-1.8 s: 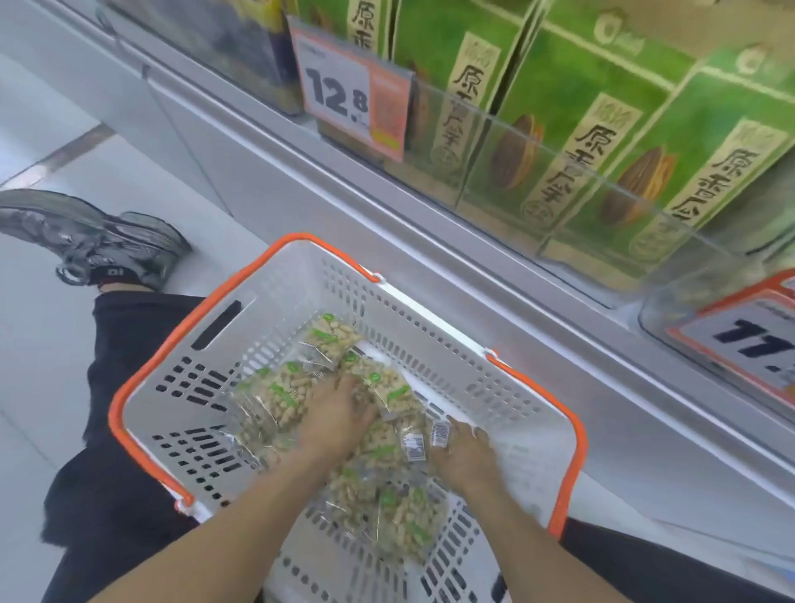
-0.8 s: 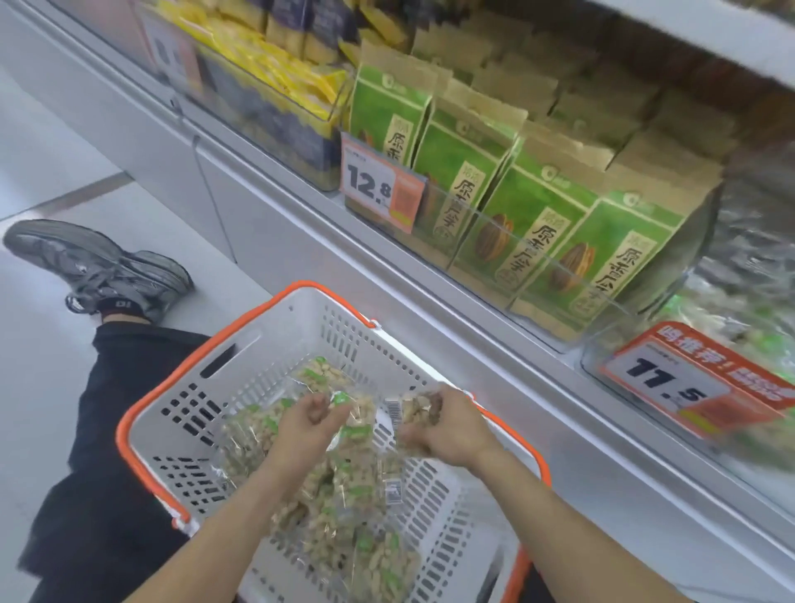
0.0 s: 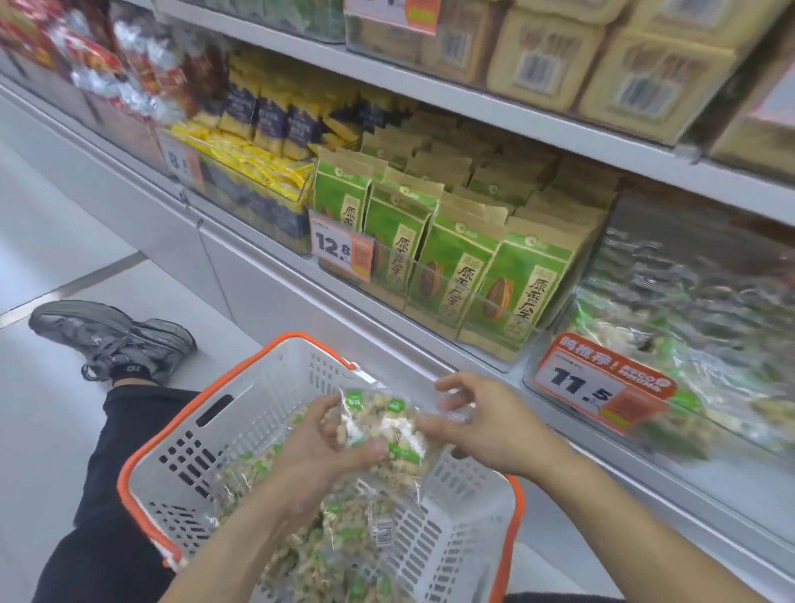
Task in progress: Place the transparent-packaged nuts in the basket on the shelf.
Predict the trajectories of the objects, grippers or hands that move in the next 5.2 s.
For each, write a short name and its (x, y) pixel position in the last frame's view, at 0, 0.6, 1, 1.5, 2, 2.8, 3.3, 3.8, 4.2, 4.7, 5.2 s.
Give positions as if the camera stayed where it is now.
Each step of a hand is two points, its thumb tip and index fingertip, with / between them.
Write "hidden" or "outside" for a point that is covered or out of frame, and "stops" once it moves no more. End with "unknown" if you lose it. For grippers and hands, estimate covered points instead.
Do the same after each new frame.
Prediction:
clear nut packet with green label: (376, 425) (455, 440) (584, 434) outside outside (783, 470) stops
clear nut packet with green label: (404, 455) (477, 480) hidden hidden hidden hidden hidden hidden hidden hidden hidden
clear nut packet with green label: hidden hidden hidden hidden hidden hidden (353, 528) (341, 514) (341, 519) (316, 466) (338, 465)
clear nut packet with green label: hidden hidden hidden hidden hidden hidden hidden (379, 508) (373, 507) (350, 437) (370, 437)
left hand: (392, 453)/(350, 390) (479, 482)/(457, 398) (593, 480)/(586, 375) (660, 386)/(608, 290) (631, 388)/(596, 304) (629, 389)/(612, 320) (357, 481)/(353, 466) (332, 512)/(324, 486) (350, 508)/(333, 509) (312, 451)/(303, 444) (345, 444)/(342, 431)
right hand: (413, 422)/(426, 392) (481, 460)/(480, 389) (581, 513)/(586, 393) outside (790, 467)/(790, 397) outside (420, 466)/(428, 457) (355, 532)/(398, 495) (358, 528)/(369, 514) (341, 459)/(354, 435) (370, 458)/(362, 422)

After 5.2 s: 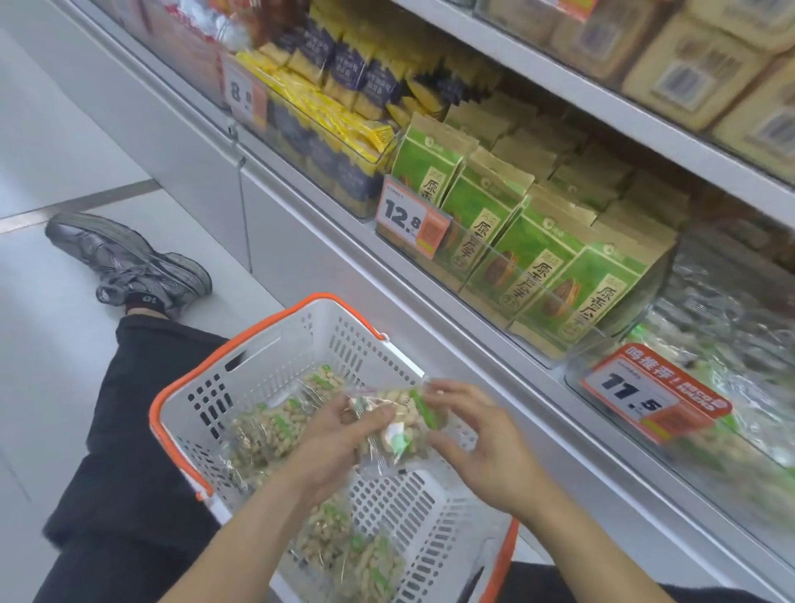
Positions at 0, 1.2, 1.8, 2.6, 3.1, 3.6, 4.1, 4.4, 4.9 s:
clear nut packet with green label: (391, 431) (436, 437) (534, 476) outside outside outside outside outside outside
left hand: (400, 413)/(386, 399) (444, 456)/(429, 373) (559, 478)/(516, 465) outside outside outside outside outside outside
right hand: (423, 430)/(418, 395) (469, 468)/(486, 385) (534, 496)/(560, 439) outside outside outside outside outside outside

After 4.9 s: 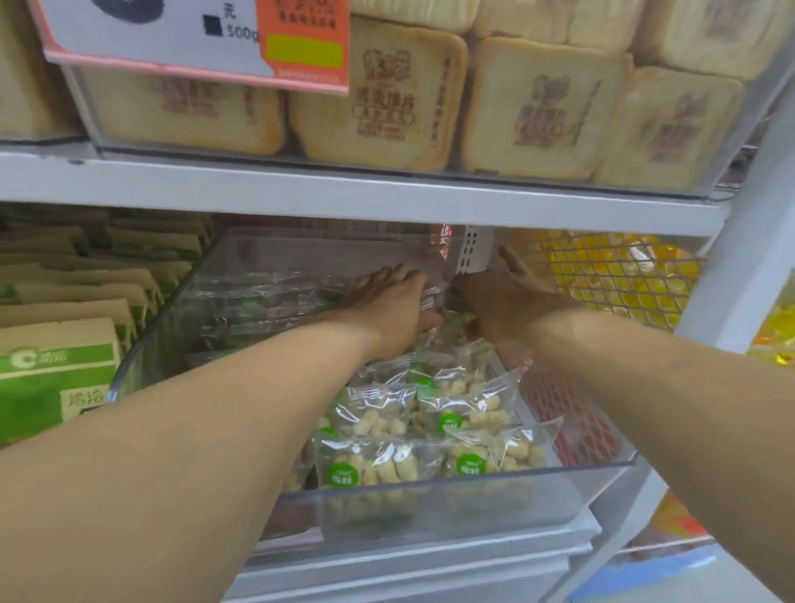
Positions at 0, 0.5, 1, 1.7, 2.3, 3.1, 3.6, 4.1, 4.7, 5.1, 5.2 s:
clear nut packet with green label: hidden hidden hidden hidden outside outside outside outside outside (578, 325) (577, 323)
left hand: (441, 312)/(429, 280) (442, 313)/(430, 274) (445, 316)/(429, 273) outside outside outside outside outside outside/(246, 441) (487, 367)/(450, 312) (518, 356)/(470, 303)
right hand: (473, 330)/(453, 302) (462, 330)/(457, 275) (482, 313)/(465, 267) outside outside outside outside outside outside/(385, 472) (555, 356)/(589, 277) (567, 355)/(590, 278)

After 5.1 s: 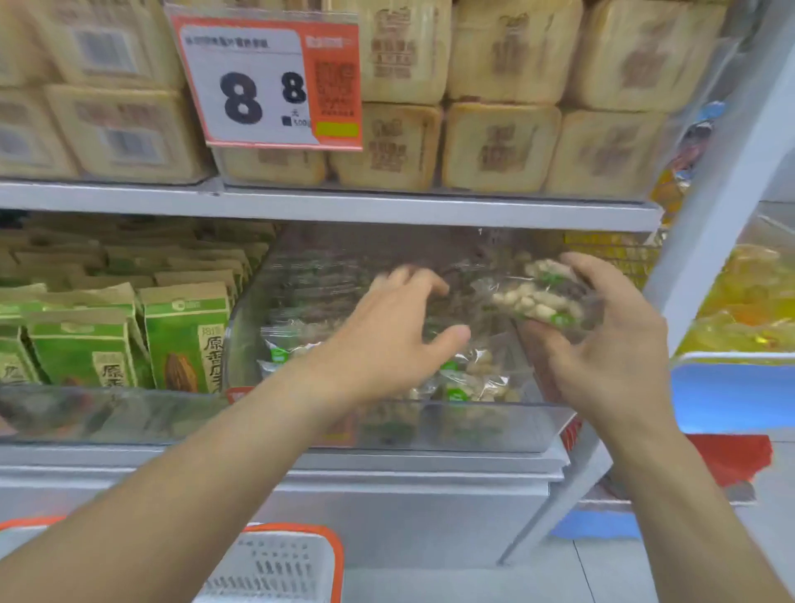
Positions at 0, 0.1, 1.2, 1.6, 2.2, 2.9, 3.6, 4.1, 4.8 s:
clear nut packet with green label: (537, 298) (541, 297) (480, 303) (482, 298) (486, 296) hidden hidden hidden hidden
left hand: (465, 325)/(447, 285) (495, 321)/(469, 279) (457, 364)/(451, 320) (457, 361)/(454, 320) (466, 348)/(456, 311) outside outside outside outside
right hand: (526, 322)/(556, 262) (539, 322)/(561, 263) (503, 335)/(493, 306) (483, 323)/(482, 280) (503, 313)/(498, 285) outside outside outside outside/(123, 556)

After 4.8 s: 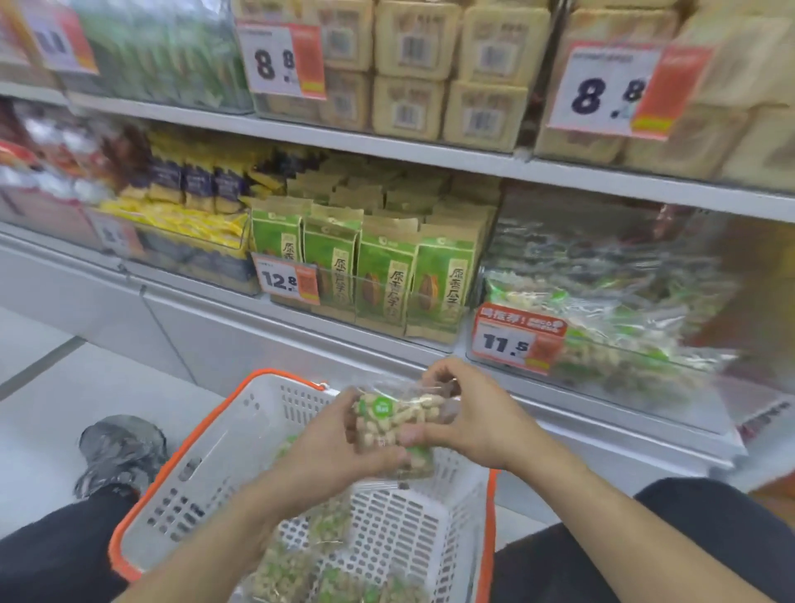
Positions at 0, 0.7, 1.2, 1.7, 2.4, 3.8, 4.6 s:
clear nut packet with green label: (397, 425) (576, 343) outside (715, 318) (699, 328) (698, 326) hidden
left hand: (411, 461)/(387, 416) (559, 378)/(543, 313) (712, 356)/(684, 328) (647, 343)/(641, 333) (652, 346)/(645, 337) (681, 314)/(676, 307) (257, 570)/(248, 553)
right hand: (395, 441)/(417, 387) (559, 402)/(574, 322) (776, 334)/outside (720, 341)/(740, 301) (689, 351)/(695, 308) (704, 342)/(718, 340) (332, 567)/(345, 540)

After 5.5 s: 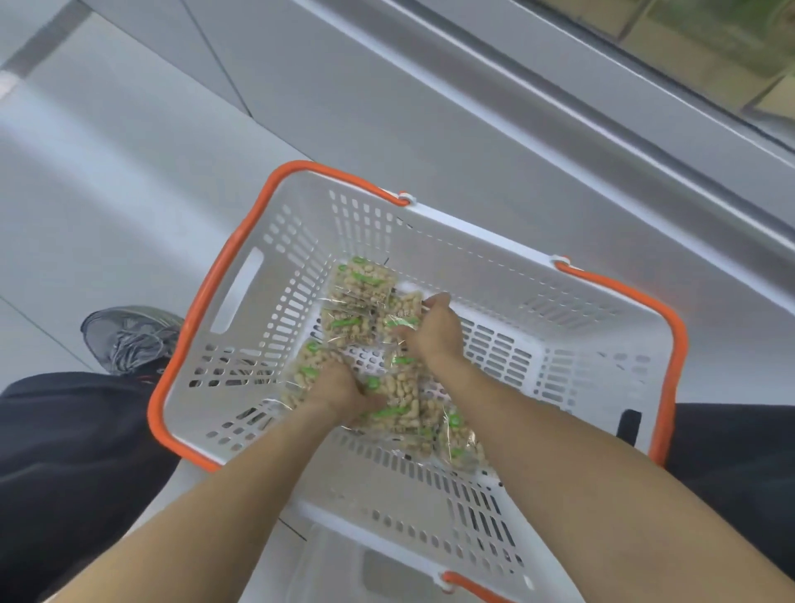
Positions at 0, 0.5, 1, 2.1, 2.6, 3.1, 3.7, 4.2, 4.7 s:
clear nut packet with green label: (402, 315) (398, 322) (429, 337) hidden hidden hidden hidden hidden hidden
clear nut packet with green label: (385, 400) (364, 372) (346, 340) hidden hidden hidden hidden hidden hidden
left hand: (386, 400)/(360, 404) (368, 383)/(344, 391) (344, 327)/(304, 341) outside unknown
right hand: (396, 324)/(429, 304) (396, 323)/(413, 341) (439, 341)/(462, 348) unknown

